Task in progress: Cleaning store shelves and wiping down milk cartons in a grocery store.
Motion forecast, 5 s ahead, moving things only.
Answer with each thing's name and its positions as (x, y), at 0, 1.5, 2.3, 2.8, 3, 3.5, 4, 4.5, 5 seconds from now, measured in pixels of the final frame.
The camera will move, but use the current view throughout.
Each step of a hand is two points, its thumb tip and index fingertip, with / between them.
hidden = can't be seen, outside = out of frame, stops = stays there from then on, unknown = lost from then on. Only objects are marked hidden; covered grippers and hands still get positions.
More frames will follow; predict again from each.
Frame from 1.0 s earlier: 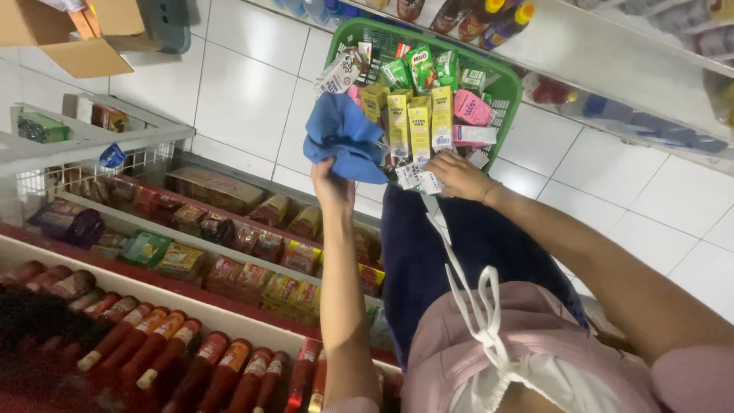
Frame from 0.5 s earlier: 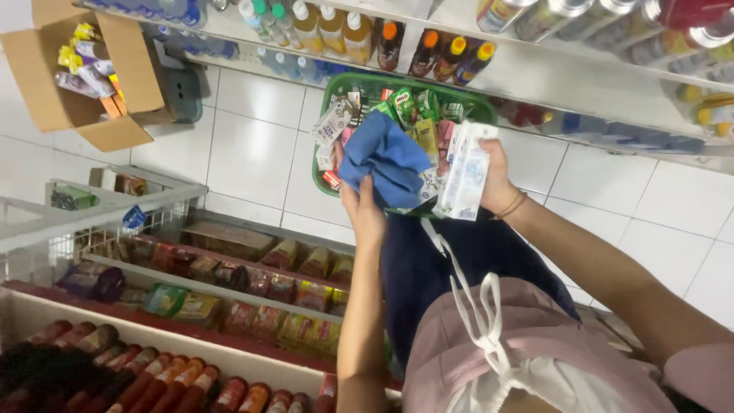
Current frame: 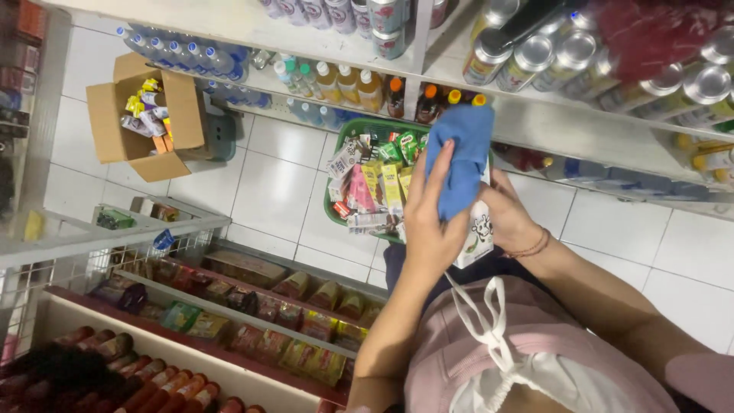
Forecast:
blue cleaning cloth: (461, 158) (481, 208) (493, 122) (452, 160) (489, 85) (500, 110) (545, 204) (613, 210) outside
large white Ultra Milk carton: (477, 227) (542, 143) (505, 178) (591, 122) (525, 180) (519, 190) (710, 133) outside outside
left hand: (474, 207)/(448, 146) (493, 199)/(483, 155) (507, 169)/(518, 104) (449, 173)/(453, 143) (490, 136)/(489, 73) (517, 134)/(515, 110) (565, 245)/(575, 210) (644, 220)/(639, 176) outside
right hand: (468, 188)/(454, 168) (546, 163)/(565, 106) (522, 149)/(511, 124) (644, 86)/(568, 84) (536, 154)/(493, 148) (544, 149)/(506, 147) outside/(719, 91) (655, 211)/(708, 167) outside

